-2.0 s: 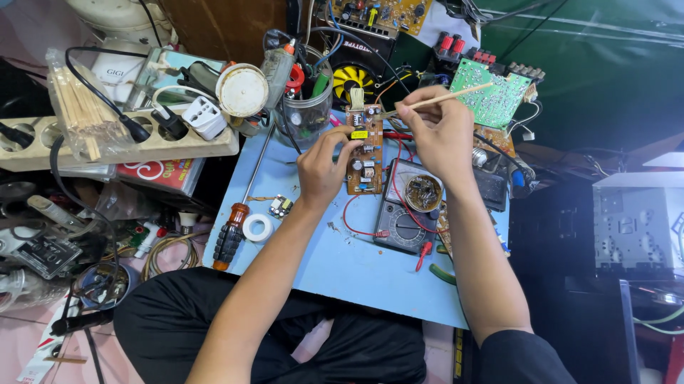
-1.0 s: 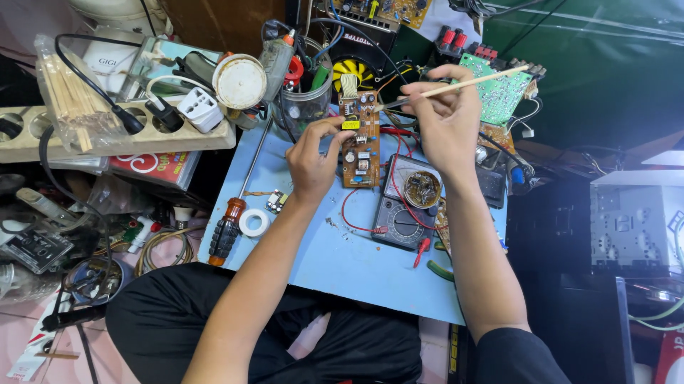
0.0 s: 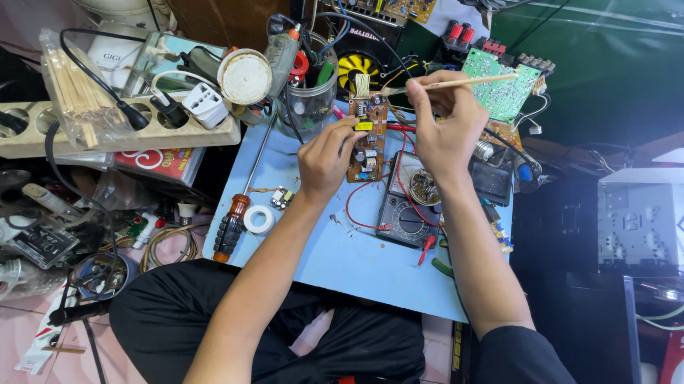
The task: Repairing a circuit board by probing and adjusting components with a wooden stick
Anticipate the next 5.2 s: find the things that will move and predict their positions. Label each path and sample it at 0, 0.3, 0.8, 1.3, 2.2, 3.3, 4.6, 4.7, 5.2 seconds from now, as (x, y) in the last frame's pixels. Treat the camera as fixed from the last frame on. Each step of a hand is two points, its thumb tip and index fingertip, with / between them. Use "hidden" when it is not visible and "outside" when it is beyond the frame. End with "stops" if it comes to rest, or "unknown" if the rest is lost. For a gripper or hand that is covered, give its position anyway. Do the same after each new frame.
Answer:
thin wooden-handled brush: (449, 83) (442, 97) (431, 113) (433, 108) (441, 94) (426, 113) (423, 117) (425, 114) (436, 107)
right hand: (412, 81)/(423, 84) (406, 85)/(420, 96) (393, 97)/(408, 105) (391, 95)/(411, 103) (398, 91)/(411, 99) (390, 99)/(397, 103) (387, 110)/(390, 114) (390, 109)/(391, 111) (401, 97)/(402, 102)

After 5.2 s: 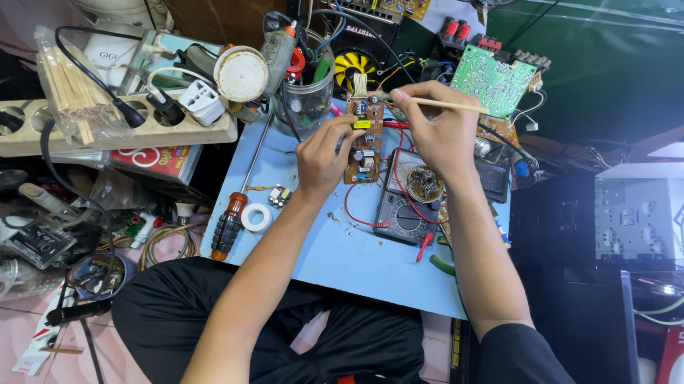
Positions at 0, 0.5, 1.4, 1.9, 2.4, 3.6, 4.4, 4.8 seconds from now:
thin wooden-handled brush: (432, 102) (423, 115) (429, 110) (424, 113) (424, 111) (418, 111) (415, 110) (464, 111)
brown circuit board with yellow transformer: (363, 139) (362, 138) (362, 136) (358, 139) (362, 139) (377, 142) (373, 140) (371, 142)
left hand: (362, 128)/(352, 137) (361, 126)/(349, 138) (361, 125)/(350, 138) (358, 121)/(348, 135) (362, 125)/(357, 133) (391, 139)/(372, 101) (384, 137)/(369, 103) (384, 140)/(362, 107)
right hand: (396, 92)/(398, 97) (384, 99)/(391, 106) (383, 96)/(390, 105) (380, 101)/(385, 108) (404, 88)/(392, 72) (388, 96)/(387, 85) (381, 100)/(381, 75) (496, 84)/(437, 69)

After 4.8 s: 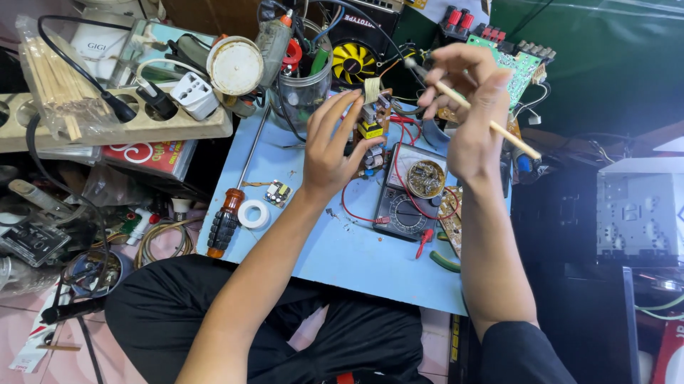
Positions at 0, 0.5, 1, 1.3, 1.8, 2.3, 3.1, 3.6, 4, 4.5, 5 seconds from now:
thin wooden-handled brush: (468, 106) (440, 87) (408, 107) (413, 105) (395, 112) (384, 118) (437, 84) (448, 77) (442, 81) (436, 82) (426, 91)
left hand: (384, 135)/(361, 101) (381, 132)/(355, 106) (375, 128)/(348, 109) (378, 129)/(348, 109) (374, 121)/(347, 107) (373, 123)/(350, 107) (375, 127)/(361, 102) (374, 127)/(368, 107) (374, 126)/(366, 105) (373, 126)/(353, 101) (372, 126)/(357, 104)
right hand: (504, 76)/(439, 61) (384, 101)/(381, 95) (373, 114)/(362, 110) (379, 113)/(370, 110) (364, 121)/(353, 117) (361, 124)/(348, 118) (392, 94)/(386, 83) (403, 86)/(403, 79) (400, 87)/(400, 80) (394, 92)/(395, 87) (390, 99)/(383, 92)

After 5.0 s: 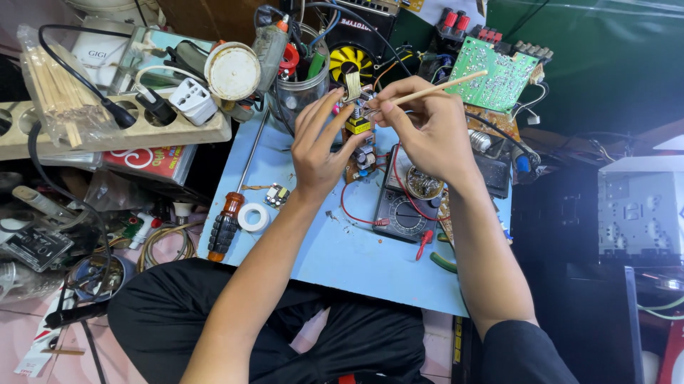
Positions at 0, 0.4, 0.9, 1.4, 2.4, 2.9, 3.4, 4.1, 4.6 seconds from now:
thin wooden-handled brush: (421, 94) (428, 90) (418, 103) (427, 89) (424, 85) (423, 86) (402, 124) (417, 121) (427, 112)
right hand: (385, 102)/(378, 95) (387, 101)/(381, 94) (380, 106)/(374, 97) (391, 97)/(387, 89) (385, 86)/(378, 99) (389, 82)/(384, 97) (350, 123)/(357, 131) (368, 120)/(362, 124) (381, 114)/(375, 116)

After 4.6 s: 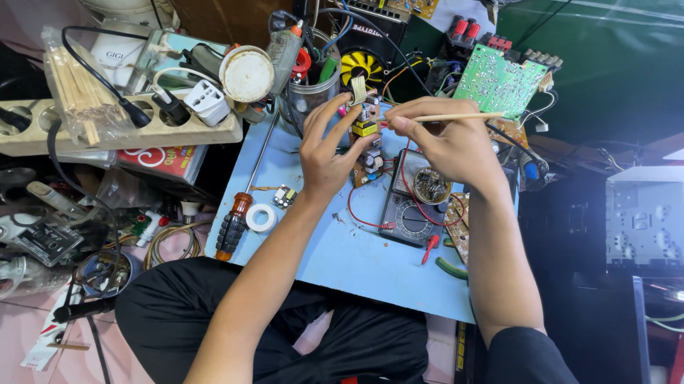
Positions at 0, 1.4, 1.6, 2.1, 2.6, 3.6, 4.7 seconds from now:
left hand: (375, 130)/(360, 107) (374, 132)/(375, 107) (372, 130)/(375, 108) (372, 132)/(378, 114) (367, 126)/(371, 105) (359, 127)/(364, 112) (364, 127)/(357, 97)
right hand: (392, 118)/(386, 120) (404, 97)/(395, 92) (404, 101)/(398, 96) (407, 106)/(399, 99) (403, 103)/(398, 97) (395, 106)/(391, 100) (393, 113)/(389, 108)

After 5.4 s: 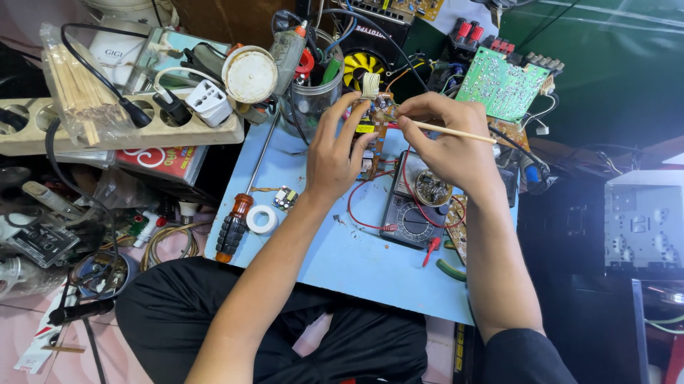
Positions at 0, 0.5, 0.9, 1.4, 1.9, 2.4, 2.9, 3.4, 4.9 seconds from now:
left hand: (373, 129)/(369, 102) (384, 134)/(375, 111) (387, 137)/(378, 111) (388, 135)/(377, 113) (379, 137)/(372, 111) (384, 137)/(369, 108) (379, 134)/(366, 109) stops
right hand: (401, 120)/(399, 111) (404, 112)/(402, 104) (405, 105)/(402, 98) (407, 111)/(404, 106) (398, 125)/(393, 118) (386, 124)/(382, 120) (391, 126)/(387, 120) (401, 141)/(393, 132) (407, 145)/(399, 133)

